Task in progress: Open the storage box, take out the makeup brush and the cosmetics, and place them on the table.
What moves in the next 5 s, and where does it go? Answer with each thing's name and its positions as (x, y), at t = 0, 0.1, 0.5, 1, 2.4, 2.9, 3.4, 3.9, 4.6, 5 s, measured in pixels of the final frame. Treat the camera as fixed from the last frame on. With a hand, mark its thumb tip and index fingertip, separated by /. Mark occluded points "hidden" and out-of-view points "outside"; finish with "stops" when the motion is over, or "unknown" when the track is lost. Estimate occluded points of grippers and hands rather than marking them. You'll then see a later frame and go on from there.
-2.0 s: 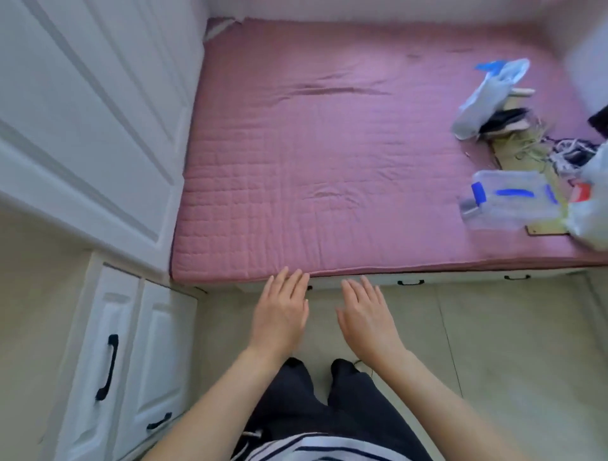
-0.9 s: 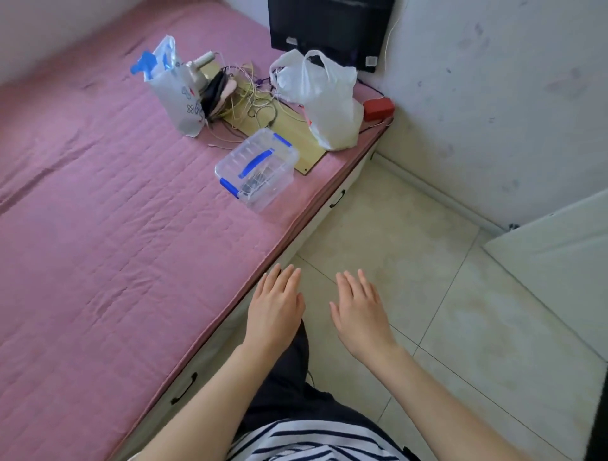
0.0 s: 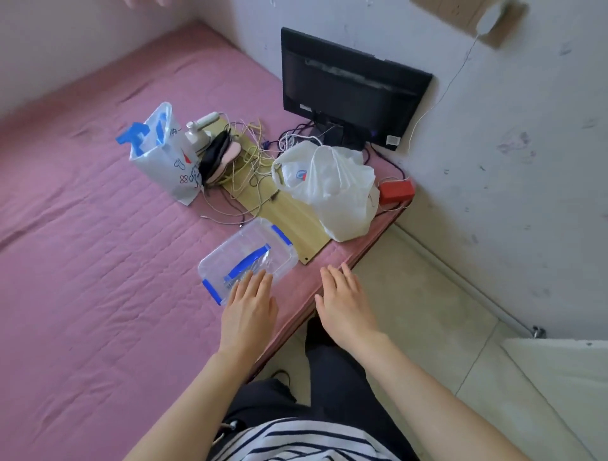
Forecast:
clear plastic lid with blue handle: (248, 260) (248, 260) (248, 260) (248, 260) (251, 265) (247, 261) (249, 261) (229, 241) (215, 228) (218, 232)
left hand: (270, 299)/(266, 278) (269, 286)/(264, 263) (268, 257)/(254, 241) (233, 280)/(220, 271) (207, 300)/(218, 300) (225, 276)/(214, 265) (250, 269)/(243, 263) (229, 248)/(224, 242) (208, 237)/(206, 233) (207, 241)/(206, 235)
right hand: (316, 291)/(325, 263) (316, 276)/(322, 248) (314, 239)/(308, 217) (283, 234)/(277, 223) (280, 224)/(274, 223) (264, 237)/(257, 228) (261, 259)/(256, 253) (242, 237)/(238, 232) (224, 224)/(221, 220) (231, 225)/(224, 223)

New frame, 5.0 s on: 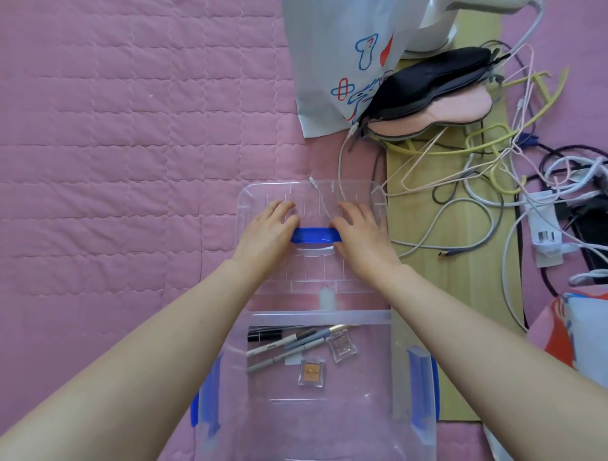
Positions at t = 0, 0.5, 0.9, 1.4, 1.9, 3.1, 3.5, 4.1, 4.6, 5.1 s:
white makeup pencil, black tube and orange eyeshadow bunch: (278, 345) (278, 345) (278, 345) (278, 345) (278, 345) (274, 346) (298, 344) (296, 351) (293, 347) (283, 387)
gray makeup pencil and clear eyeshadow case: (338, 344) (338, 344) (338, 344) (338, 344) hidden hidden (305, 368) (337, 338) (343, 341) (341, 371)
left hand: (284, 232)/(292, 219) (287, 246)/(293, 222) (265, 349)/(276, 328) (281, 383)/(287, 370) (312, 373)/(312, 357) (276, 342)/(274, 354) (267, 353)/(268, 337) (292, 354)/(279, 355) (288, 353)/(280, 355) (289, 379)/(286, 392)
right hand: (342, 240)/(335, 225) (356, 250)/(350, 209) (359, 354)/(351, 312) (338, 391)/(338, 355) (335, 351)/(358, 318) (312, 369)/(295, 349) (334, 364)/(318, 346) (338, 364)/(350, 352) (323, 348)/(341, 353) (335, 371)/(335, 383)

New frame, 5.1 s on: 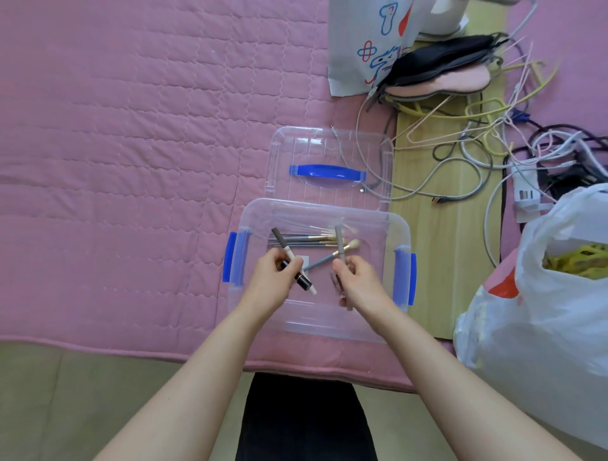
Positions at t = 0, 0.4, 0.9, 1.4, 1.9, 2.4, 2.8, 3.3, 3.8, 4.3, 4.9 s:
white makeup pencil, black tube and orange eyeshadow bunch: (294, 267) (275, 315) outside hidden hidden hidden hidden hidden hidden hidden outside
gray makeup pencil and clear eyeshadow case: (340, 259) (338, 279) outside hidden hidden hidden hidden hidden hidden outside outside
left hand: (300, 256)/(296, 266) (279, 293)/(278, 310) outside unknown
right hand: (336, 258)/(334, 267) (325, 287)/(328, 303) outside unknown

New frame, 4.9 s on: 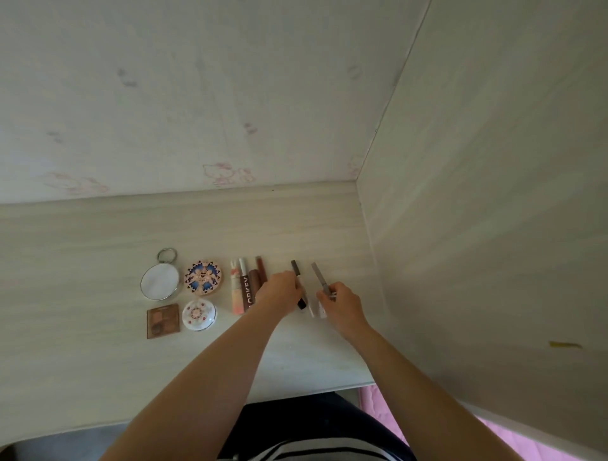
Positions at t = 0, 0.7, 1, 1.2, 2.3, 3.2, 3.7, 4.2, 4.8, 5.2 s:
left hand: (297, 285)/(293, 289) (287, 291)/(292, 272) (281, 290)/(292, 270) (286, 280)/(289, 265) (281, 298)/(290, 278) (304, 456)/(335, 424) outside outside unknown
right hand: (319, 290)/(323, 294) (321, 294)/(331, 284) (329, 293)/(332, 285) (334, 293)/(336, 289) (329, 302)/(334, 296) outside outside outside unknown

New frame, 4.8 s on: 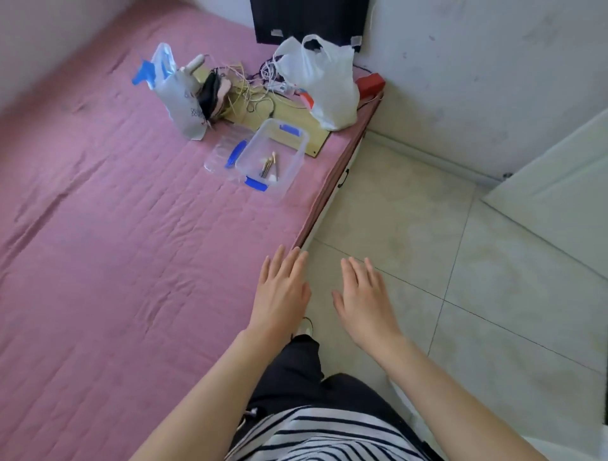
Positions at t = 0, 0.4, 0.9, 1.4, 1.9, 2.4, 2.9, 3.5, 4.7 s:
left hand: (303, 279)/(301, 248) (327, 213)/(328, 187) (358, 156)/(351, 135) (342, 138)/(327, 122) (299, 119)/(288, 111) (271, 128)/(263, 126) (265, 168)/(259, 167) (264, 177)/(264, 179) (262, 182)/(263, 181)
right hand: (334, 287)/(347, 256) (361, 222)/(377, 198) (393, 158)/(398, 139) (377, 122)/(373, 105) (320, 96)/(309, 86) (294, 118)/(284, 115) (278, 157)/(280, 160) (273, 163)/(280, 168) (271, 166)/(277, 169)

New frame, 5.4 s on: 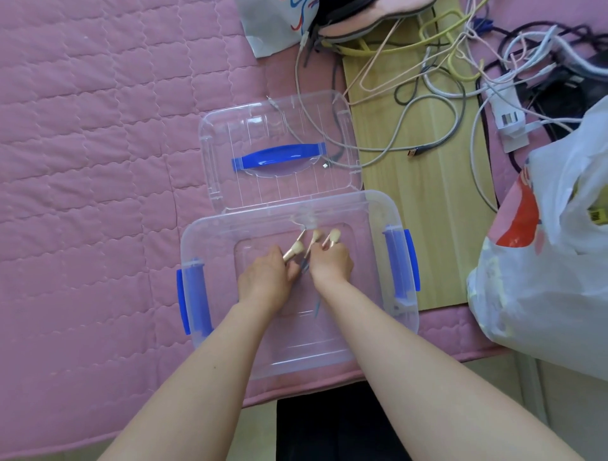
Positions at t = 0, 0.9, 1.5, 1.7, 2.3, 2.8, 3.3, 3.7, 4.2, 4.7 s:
bunch of three gray-handled makeup brushes: (289, 255) (285, 259) outside hidden hidden hidden hidden hidden hidden hidden
pair of gray-handled makeup brushes: (324, 250) (351, 252) (448, 448) outside hidden hidden hidden hidden hidden hidden
left hand: (289, 260)/(278, 265) (286, 270)/(277, 290) outside unknown
right hand: (318, 241)/(321, 252) (349, 257)/(339, 251) outside outside unknown

